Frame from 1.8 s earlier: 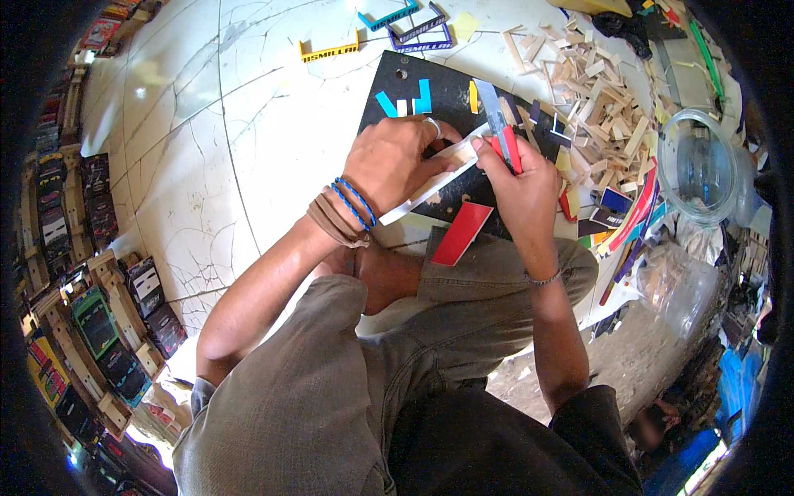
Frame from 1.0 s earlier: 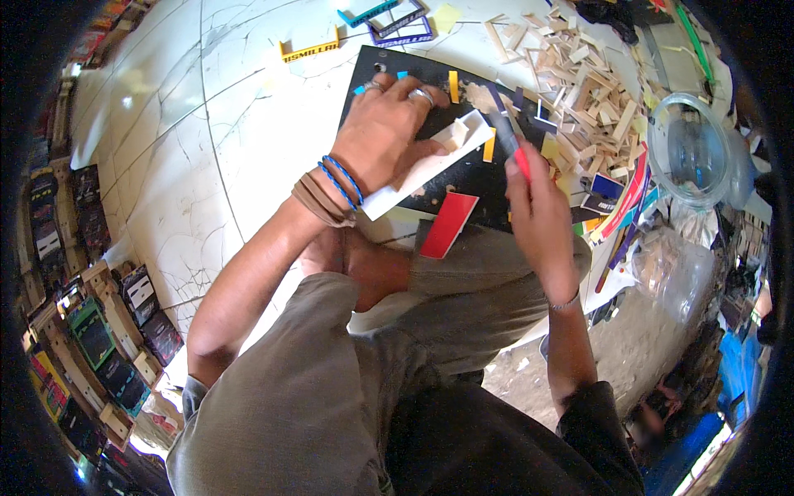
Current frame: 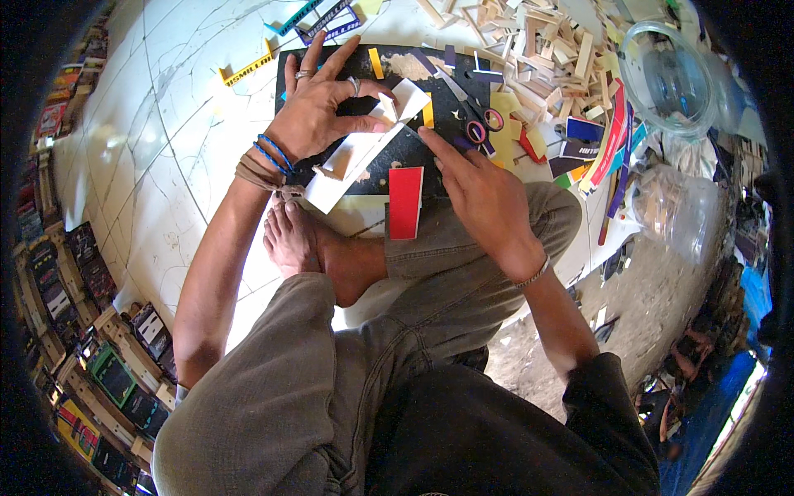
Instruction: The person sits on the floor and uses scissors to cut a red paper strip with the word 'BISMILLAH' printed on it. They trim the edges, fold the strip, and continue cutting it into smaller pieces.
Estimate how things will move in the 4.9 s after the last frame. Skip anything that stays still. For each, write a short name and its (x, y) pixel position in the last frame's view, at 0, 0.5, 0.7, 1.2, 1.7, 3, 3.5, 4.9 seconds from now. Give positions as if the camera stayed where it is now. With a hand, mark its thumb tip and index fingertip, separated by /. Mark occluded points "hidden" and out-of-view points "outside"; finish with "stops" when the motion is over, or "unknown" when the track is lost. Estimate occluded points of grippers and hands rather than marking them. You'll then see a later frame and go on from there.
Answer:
red BISMILLAH strip with white backing on a small wooden frame: (368, 144) (367, 143) (367, 144) (369, 143) (370, 124) (367, 106) (369, 104) (395, 102)
red utility knife: (424, 139) (421, 134) (420, 131) (424, 135) (441, 129) (392, 139) (391, 136) (451, 125)
left hand: (379, 126)/(384, 97) (381, 127)/(384, 94) (380, 124)/(382, 93) (387, 125)/(387, 90) (381, 90)/(379, 72) (358, 116)/(336, 41) (364, 128)/(347, 47) (375, 61)/(371, 52)
right hand: (446, 176)/(428, 130) (450, 175)/(424, 129) (461, 172)/(428, 131) (455, 173)/(430, 129) (455, 159)/(443, 113) (443, 166)/(395, 135) (442, 160)/(393, 132) (423, 145)/(439, 127)

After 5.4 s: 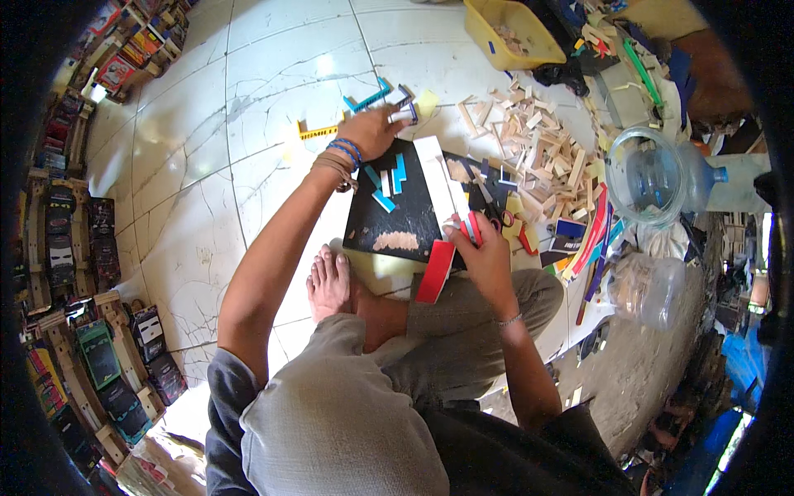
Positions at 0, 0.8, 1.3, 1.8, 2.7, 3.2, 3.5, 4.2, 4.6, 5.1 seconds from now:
red BISMILLAH strip with white backing on a small wooden frame: (442, 186) (438, 169) (407, 202) (404, 193) (412, 196) (410, 198) (410, 197) (410, 197) (409, 198) (416, 198)
red utility knife: (468, 221) (494, 189) (451, 162) (460, 199) (432, 238) (430, 242) (429, 235) (428, 231) (434, 234) (464, 224)
left hand: (406, 122)/(394, 111) (396, 142)/(413, 122) (362, 208)/(380, 197) (396, 196)/(411, 185) (402, 217)/(418, 181) (397, 220)/(414, 201) (398, 222)/(417, 200) (401, 221)/(417, 202) (397, 221)/(414, 200) (424, 174)/(430, 155)
right hand: (450, 229)/(460, 224) (476, 204)/(479, 196) (452, 176)/(459, 163) (456, 211)/(461, 189) (452, 259)/(441, 232) (454, 264)/(438, 232) (461, 257)/(438, 229) (463, 251)/(437, 225) (467, 254)/(442, 226) (459, 238)/(456, 210)

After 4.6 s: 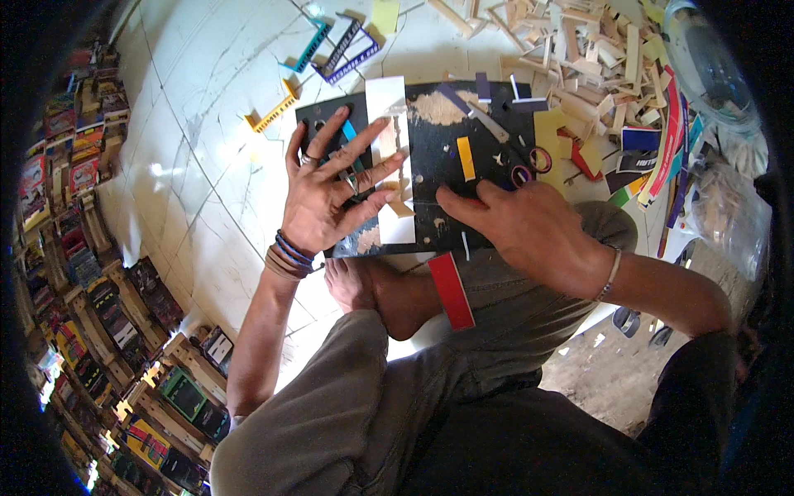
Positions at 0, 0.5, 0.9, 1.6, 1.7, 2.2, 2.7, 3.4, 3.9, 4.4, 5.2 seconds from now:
red BISMILLAH strip with white backing on a small wooden frame: (392, 161) (397, 162) (397, 310) (383, 458) (384, 449) (425, 285) (415, 330) (409, 341) (400, 294) (410, 275) (416, 261)
red utility knife: (437, 203) (480, 175) (459, 273) (495, 460) (498, 427) hidden hidden hidden hidden hidden hidden
left hand: (386, 196)/(399, 162) (397, 124)/(393, 96) (387, 310)/(382, 362) (372, 439)/(349, 476) (374, 439)/(342, 475) (389, 316)/(377, 280) (360, 336)/(376, 293) (390, 347)/(393, 301) (375, 292)/(370, 228) (378, 276)/(376, 227) (396, 300)/(380, 220)
right hand: (492, 218)/(446, 190) (477, 195)/(462, 159) (433, 273)/(438, 230) (435, 413)/(371, 484) (430, 397)/(386, 448) (422, 317)/(436, 279) (449, 335)/(417, 264) (424, 360)/(401, 301) (395, 335)/(400, 253) (393, 315)/(411, 232) (392, 319)/(402, 207)

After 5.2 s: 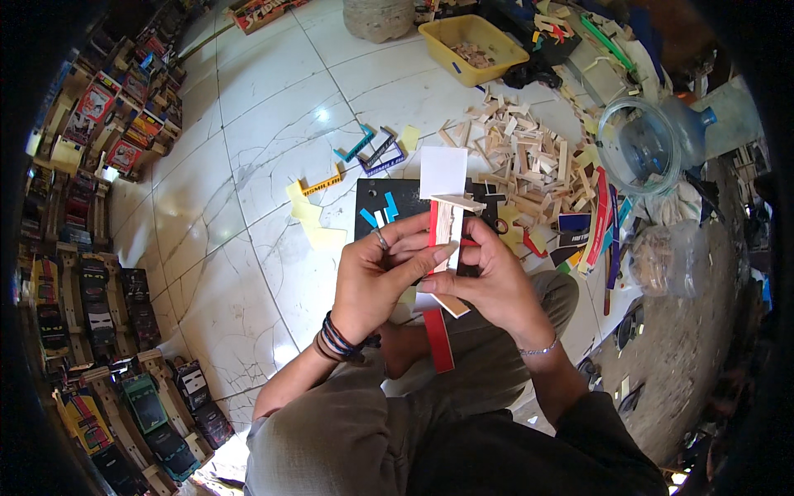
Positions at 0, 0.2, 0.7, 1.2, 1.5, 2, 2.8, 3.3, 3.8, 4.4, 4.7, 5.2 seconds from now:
red BISMILLAH strip with white backing on a small wooden frame: (445, 242) (444, 245) (430, 256) (425, 255) (439, 235) (446, 240) (449, 230) stops
left hand: (437, 255)/(433, 216) (435, 258)/(431, 220) (422, 237)/(424, 220) (416, 236)/(419, 217) (436, 251)/(438, 234) (437, 256)/(433, 238) (431, 259)/(433, 240) (432, 257)/(438, 237) (441, 257)/(442, 240) (446, 256)/(441, 239) (449, 258)/(447, 241) (454, 256)/(448, 242)
right hand: (427, 282)/(435, 225) (421, 283)/(438, 228) (410, 289)/(430, 232) (408, 291)/(423, 229) (419, 275)/(436, 218) (439, 230)/(438, 201) (434, 227)/(433, 203) (468, 221)/(447, 200) (448, 216)/(445, 208) (445, 213)/(439, 208) (455, 197)/(443, 186) (454, 196)/(444, 185)

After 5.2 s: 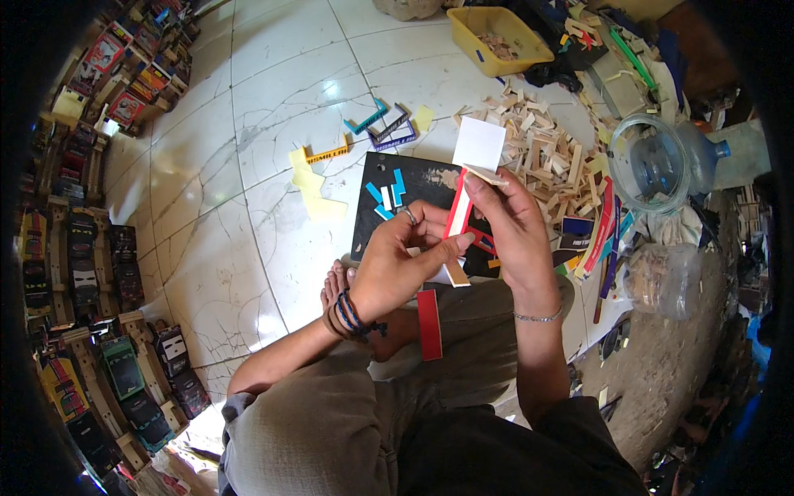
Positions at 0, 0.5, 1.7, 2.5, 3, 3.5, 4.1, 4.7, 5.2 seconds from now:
red BISMILLAH strip with white backing on a small wooden frame: (462, 210) (453, 210) (472, 213) (457, 215) (449, 229) (447, 239) (441, 240) (430, 242) (438, 236)
left hand: (464, 241)/(458, 226) (456, 229)/(449, 232) (463, 243)/(461, 234) (461, 239)/(457, 231) (448, 220)/(447, 208) (443, 219)/(450, 207) (445, 218)/(449, 210) (438, 219)/(448, 216) (441, 225)/(446, 213)
right hand: (472, 180)/(462, 167) (455, 194)/(446, 185) (461, 258)/(464, 247) (445, 262)/(452, 240) (438, 270)/(446, 259) (436, 279)/(440, 268) (430, 284)/(430, 270) (425, 285)/(431, 272) (426, 277)/(425, 261)

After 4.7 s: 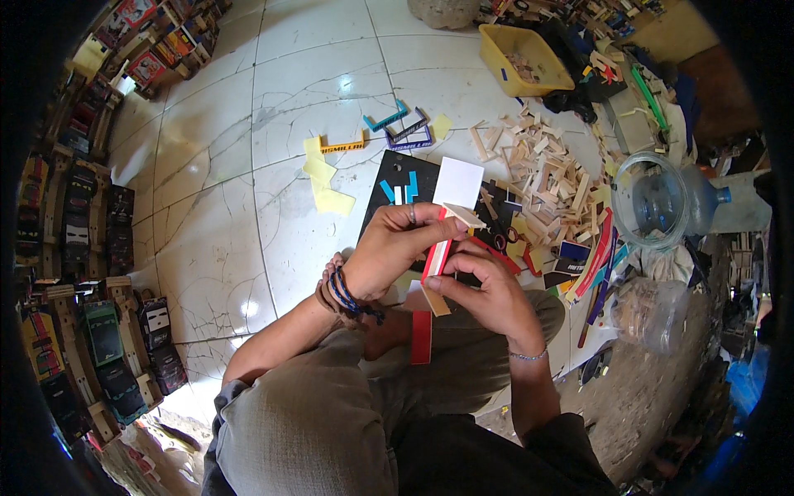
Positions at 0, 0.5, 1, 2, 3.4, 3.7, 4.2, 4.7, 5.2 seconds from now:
red BISMILLAH strip with white backing on a small wooden frame: (440, 246) (450, 241) (476, 265) (494, 262) (451, 220) (458, 226) (460, 232) (460, 234) (455, 225)
left hand: (454, 225)/(461, 223) (455, 231)/(460, 220) (460, 288)/(475, 279) (459, 315)/(480, 315) (443, 264)/(446, 258) (445, 271)/(458, 266) (446, 278)/(461, 270) (446, 280)/(449, 272) (446, 272)/(451, 265)
right hand: (430, 287)/(437, 276) (433, 279)/(433, 263) (479, 260)/(499, 214) (556, 200)/(552, 187) (468, 303)/(473, 282) (469, 290)/(474, 277) (472, 287)/(476, 274) (473, 284)/(477, 266) (493, 268)/(498, 261)

